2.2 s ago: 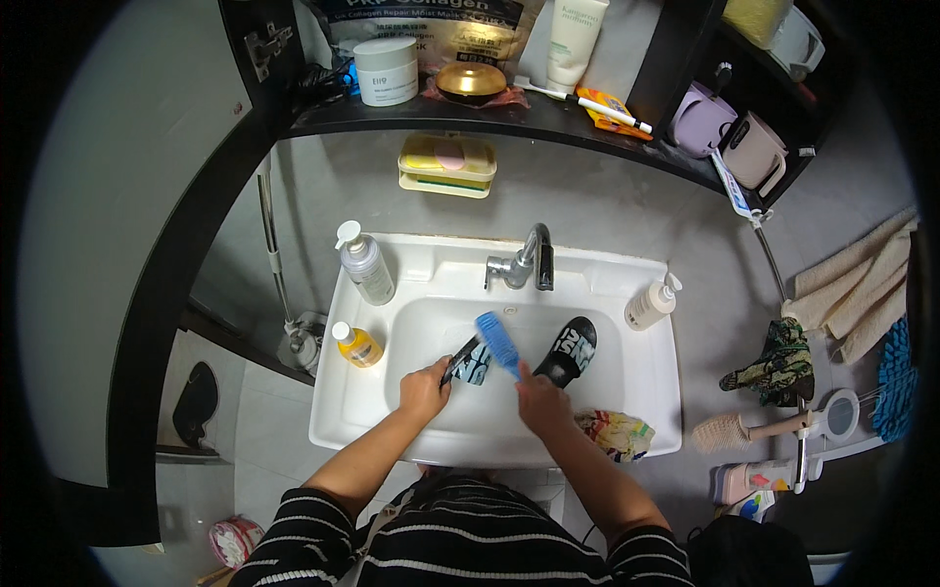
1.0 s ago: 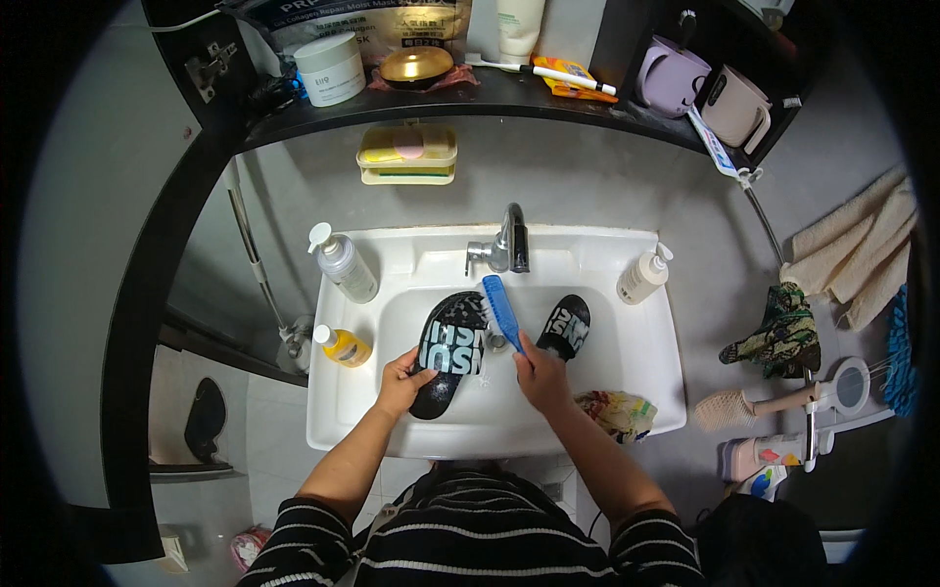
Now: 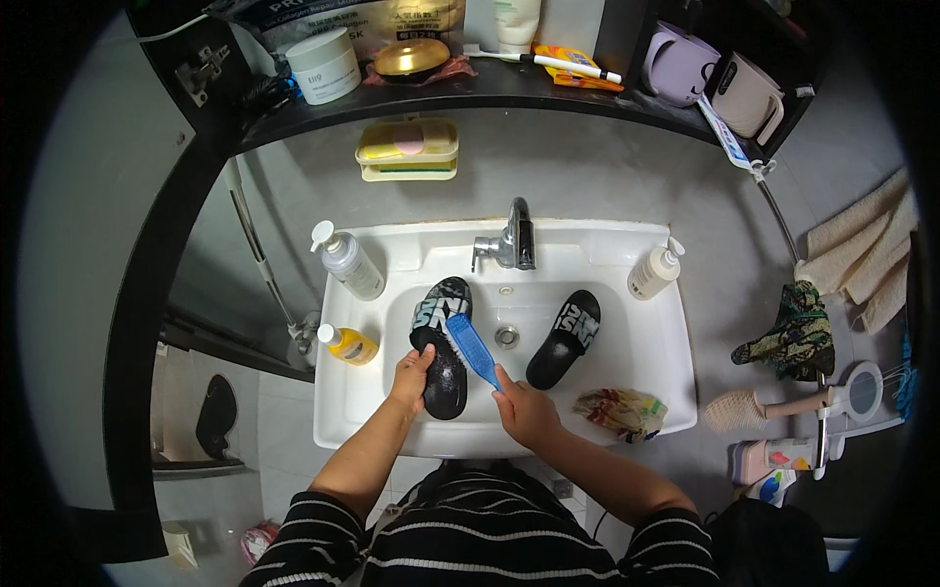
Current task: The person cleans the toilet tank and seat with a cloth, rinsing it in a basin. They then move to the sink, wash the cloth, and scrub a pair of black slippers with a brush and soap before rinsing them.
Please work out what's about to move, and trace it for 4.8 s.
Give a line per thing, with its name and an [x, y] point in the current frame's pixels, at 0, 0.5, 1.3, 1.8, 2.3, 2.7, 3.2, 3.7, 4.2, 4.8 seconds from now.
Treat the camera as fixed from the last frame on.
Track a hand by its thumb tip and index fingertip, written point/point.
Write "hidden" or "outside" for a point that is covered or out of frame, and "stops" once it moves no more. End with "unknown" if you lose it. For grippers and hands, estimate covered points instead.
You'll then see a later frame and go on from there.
black slipper with pale blue lettering: [442, 346] [459, 359] [464, 351] [457, 350] [457, 355] [450, 357] [450, 359] [434, 342] [459, 348] [460, 344]
blue scrub brush: [476, 354] [483, 338] [486, 335] [495, 335] [478, 353] [487, 341] [497, 329] [475, 369] [479, 355] [477, 365]
left hand: [432, 345]/[439, 350] [450, 357]/[444, 345] [450, 361]/[442, 345] [445, 365]/[438, 347] [445, 365]/[438, 348] [439, 356]/[442, 346] [437, 357]/[447, 361] [430, 342]/[432, 342] [465, 372]/[446, 349] [467, 373]/[452, 348]
right hand: [499, 389]/[502, 362] [505, 379]/[507, 351] [506, 377]/[507, 349] [520, 375]/[520, 345] [507, 390]/[505, 362] [508, 383]/[509, 354] [510, 370]/[515, 343] [500, 408]/[501, 379] [491, 377]/[493, 355] [481, 383]/[483, 359]

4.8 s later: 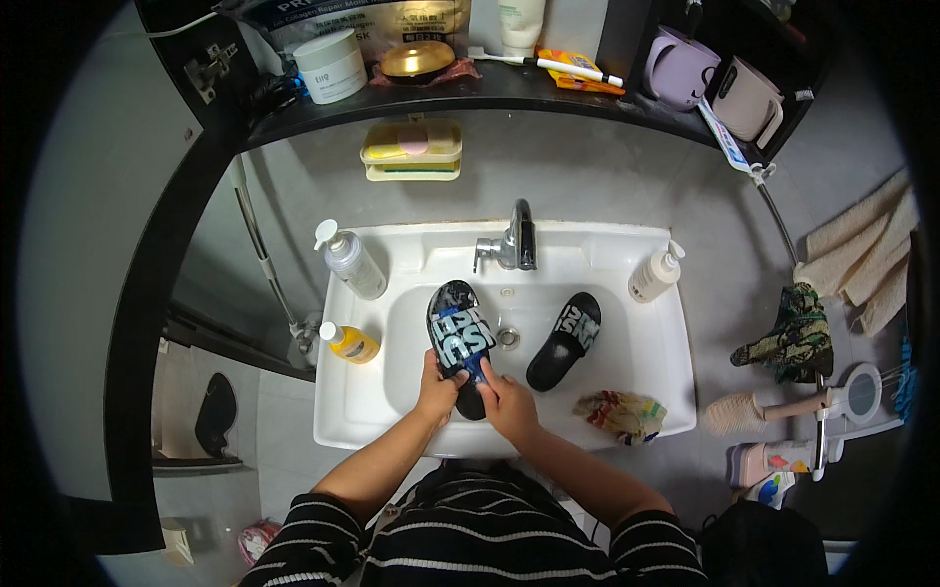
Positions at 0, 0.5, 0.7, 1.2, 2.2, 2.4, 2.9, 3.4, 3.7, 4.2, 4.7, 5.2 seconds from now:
black slipper with pale blue lettering: [461, 345] [466, 343] [447, 335] [470, 341] [430, 326] [458, 334] [431, 325] [448, 333] [431, 328] [444, 338] [458, 359] [451, 363]
blue scrub brush: [477, 365] [477, 302] [467, 358] [472, 298] [476, 373] [479, 348] [465, 371] [480, 346] [467, 373] [464, 345] [478, 324] [473, 339]
left hand: [468, 373]/[453, 348] [470, 372]/[455, 345] [455, 365]/[437, 342] [476, 374]/[460, 345] [428, 331]/[423, 329] [455, 342]/[449, 338] [397, 324]/[452, 324] [419, 324]/[468, 327] [409, 319]/[446, 322] [428, 324]/[452, 325] [441, 342]/[451, 335] [456, 373]/[450, 344]
right hand: [481, 383]/[484, 359] [483, 359]/[491, 335] [479, 385]/[482, 360] [483, 355]/[487, 344] [499, 412]/[500, 389] [493, 384]/[497, 360] [490, 411]/[488, 386] [498, 385]/[501, 363] [492, 411]/[490, 387] [487, 385]/[487, 360] [497, 368]/[499, 346] [506, 376]/[505, 352]

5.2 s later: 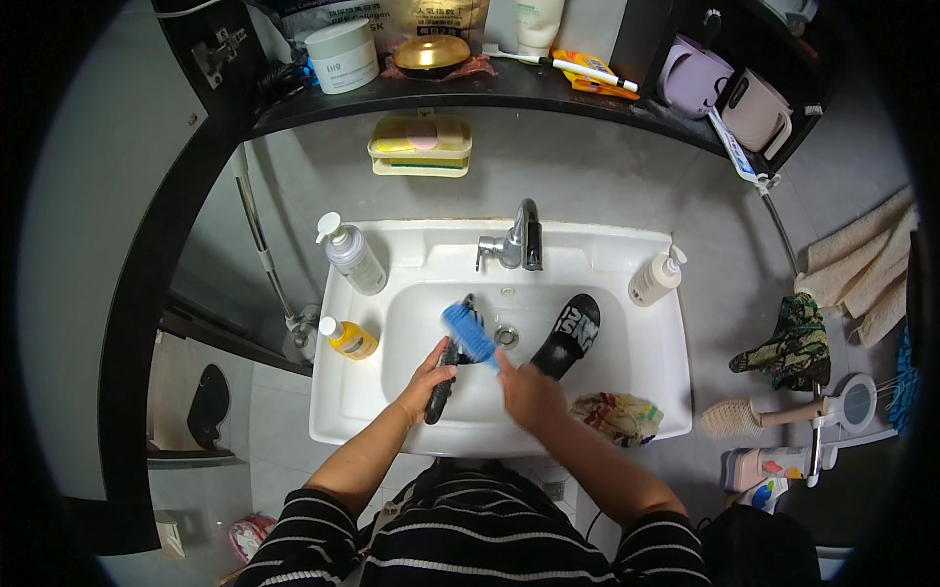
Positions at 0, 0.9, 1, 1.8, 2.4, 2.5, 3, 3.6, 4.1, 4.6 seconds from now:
blue scrub brush: [474, 338] [469, 362] [469, 362] [498, 328] [512, 343] [510, 361] [484, 339] [482, 311] [468, 307] [485, 331]
left hand: [456, 371]/[450, 342] [465, 383]/[434, 353] [463, 381]/[436, 358] [441, 381]/[434, 370] [427, 387]/[422, 371] [431, 388]/[423, 375] [426, 376]/[427, 367] [440, 388]/[445, 365] [452, 368]/[458, 368] [452, 364]/[433, 356]
right hand: [506, 376]/[505, 352] [509, 389]/[504, 364] [504, 396]/[499, 372] [517, 368]/[520, 344] [530, 376]/[520, 368] [530, 384]/[517, 379] [507, 383]/[513, 354] [473, 354]/[491, 318] [482, 358]/[482, 317] [498, 372]/[504, 349]

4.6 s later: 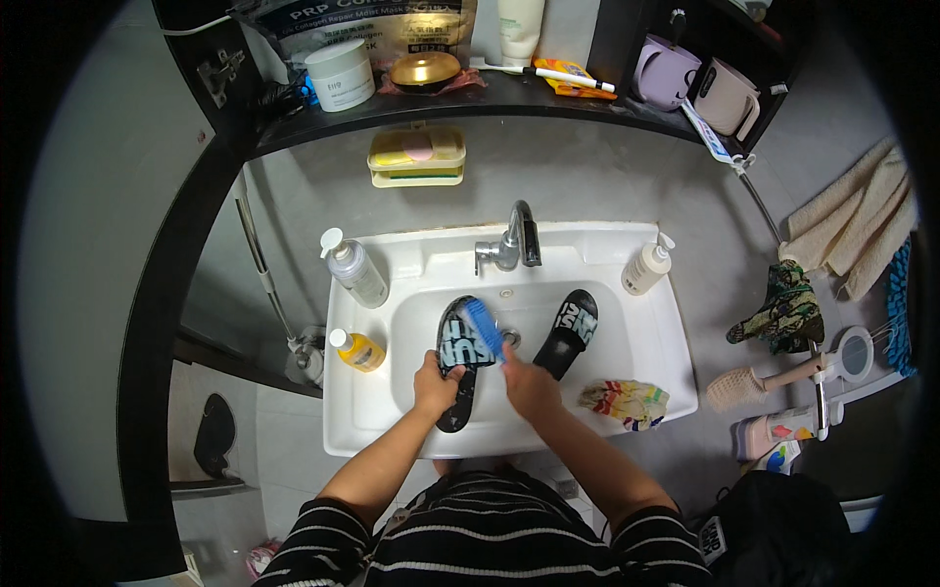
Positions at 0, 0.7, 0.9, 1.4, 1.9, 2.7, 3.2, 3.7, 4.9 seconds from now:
black slipper with pale blue lettering: [461, 360] [459, 356] [461, 348] [456, 354] [427, 342] [451, 338] [465, 338] [435, 325] [430, 322]
blue scrub brush: [488, 332] [464, 343] [454, 361] [506, 320] [501, 331] [463, 357] [473, 290] [458, 351] [489, 364]
left hand: [458, 368]/[439, 362] [449, 375]/[435, 364] [446, 375]/[434, 364] [430, 378]/[429, 361] [430, 348]/[424, 340] [462, 362]/[449, 340] [471, 362]/[458, 343] [446, 353]/[432, 328] [434, 333]/[426, 322]
right hand: [504, 370]/[507, 347] [494, 380]/[491, 354] [486, 396]/[482, 370] [521, 357]/[522, 332] [520, 377]/[522, 349] [478, 382]/[477, 360] [482, 348]/[486, 349] [478, 390]/[478, 366] [508, 405]/[507, 379]

